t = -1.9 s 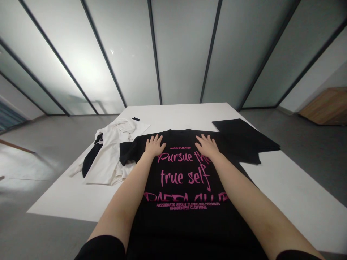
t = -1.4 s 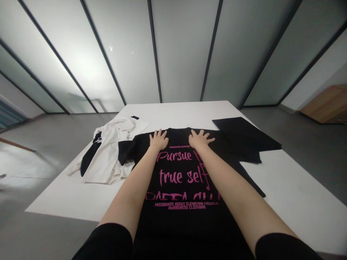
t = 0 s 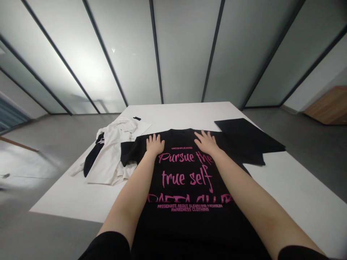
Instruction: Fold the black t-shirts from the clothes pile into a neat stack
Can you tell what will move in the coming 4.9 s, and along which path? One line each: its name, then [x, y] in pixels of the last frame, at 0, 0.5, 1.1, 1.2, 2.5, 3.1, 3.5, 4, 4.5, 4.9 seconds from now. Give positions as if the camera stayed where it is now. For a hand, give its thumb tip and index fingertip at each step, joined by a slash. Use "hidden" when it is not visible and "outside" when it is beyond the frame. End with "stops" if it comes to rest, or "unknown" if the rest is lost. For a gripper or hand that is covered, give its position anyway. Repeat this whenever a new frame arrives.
left hand: [164, 140]/[159, 134] [149, 136]/[151, 134] [131, 143]/[128, 141] [131, 144]/[127, 141] [153, 147]/[150, 149] [148, 137]/[147, 135] [147, 135]/[145, 132] [145, 141]/[146, 141] [143, 137]/[144, 137] [144, 155]/[144, 148]

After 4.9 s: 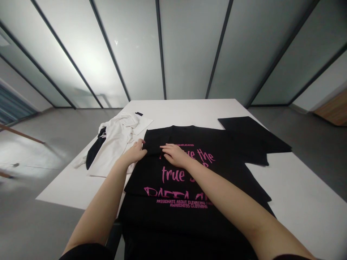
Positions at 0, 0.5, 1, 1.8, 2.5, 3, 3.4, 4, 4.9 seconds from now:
left hand: [144, 151]/[145, 144] [147, 161]/[144, 158] [140, 157]/[140, 156] [149, 137]/[150, 134] unknown
right hand: [165, 155]/[160, 154] [166, 152]/[159, 149] [166, 153]/[159, 150] [163, 159]/[163, 160] [168, 157]/[165, 154] [188, 144]/[192, 137] [187, 136]/[190, 130] [196, 133]/[201, 128] [201, 137]/[205, 131]

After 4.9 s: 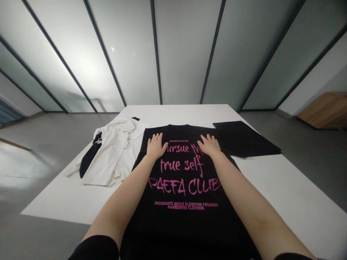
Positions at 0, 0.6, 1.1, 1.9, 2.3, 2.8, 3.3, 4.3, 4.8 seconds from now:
right hand: [198, 141]/[201, 136] [230, 139]/[239, 137] [235, 140]/[246, 139] [216, 126]/[221, 115] [205, 135]/[206, 131] [205, 140]/[211, 136] [205, 134]/[207, 135] [205, 132]/[205, 128] [204, 149]/[205, 141]

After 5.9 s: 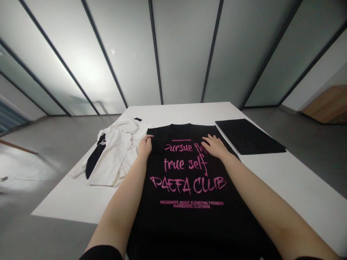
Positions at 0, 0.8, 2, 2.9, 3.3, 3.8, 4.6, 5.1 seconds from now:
black t-shirt with pink print: [189, 176] [189, 175] [189, 176] [189, 176] [188, 176] [189, 177] [184, 170] [184, 171]
left hand: [149, 139]/[153, 137] [147, 151]/[144, 151] [145, 151]/[149, 149] [156, 139]/[158, 136] [149, 145]/[152, 139] [143, 154]/[142, 156] [140, 142]/[141, 140] [157, 154]/[158, 146]
right hand: [202, 142]/[202, 138] [209, 138]/[205, 140] [207, 140]/[203, 141] [207, 140]/[204, 138] [212, 139]/[208, 139] [230, 152]/[230, 144] [222, 138]/[218, 135] [205, 154]/[202, 145]

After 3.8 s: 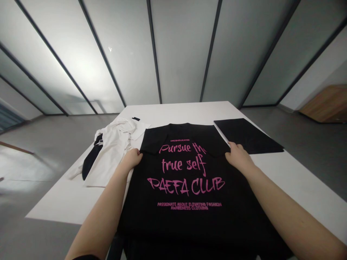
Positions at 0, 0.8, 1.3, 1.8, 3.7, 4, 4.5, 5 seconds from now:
black t-shirt with pink print: [187, 178] [182, 170] [182, 172] stops
left hand: [140, 155]/[139, 156] [137, 142]/[139, 140] [154, 154]/[155, 147] [149, 165]/[149, 156] unknown
right hand: [227, 152]/[228, 143] [220, 138]/[216, 135] [203, 154]/[200, 145] [207, 166]/[205, 156] [195, 147]/[198, 144] [193, 151]/[194, 146] [184, 162]/[185, 151] [204, 152]/[209, 148]

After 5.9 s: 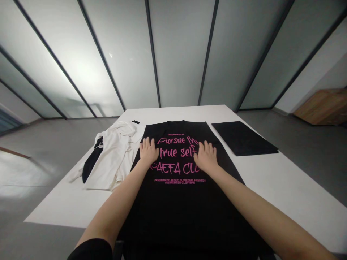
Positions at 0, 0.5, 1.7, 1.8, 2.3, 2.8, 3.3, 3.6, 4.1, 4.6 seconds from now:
left hand: [156, 148]/[152, 139] [159, 154]/[151, 146] [164, 164]/[159, 152] [165, 171]/[160, 157] [180, 171]/[176, 160] [166, 142]/[169, 139] [173, 156]/[172, 151] [190, 183]/[182, 162] [194, 195]/[189, 167] [192, 159]/[192, 159]
right hand: [195, 153]/[199, 143] [183, 149]/[187, 141] [184, 164]/[183, 154] [191, 164]/[190, 154] [184, 167]/[185, 158] [182, 142]/[176, 138] [189, 151]/[185, 147] [186, 160]/[189, 149] [190, 162]/[192, 152] unknown

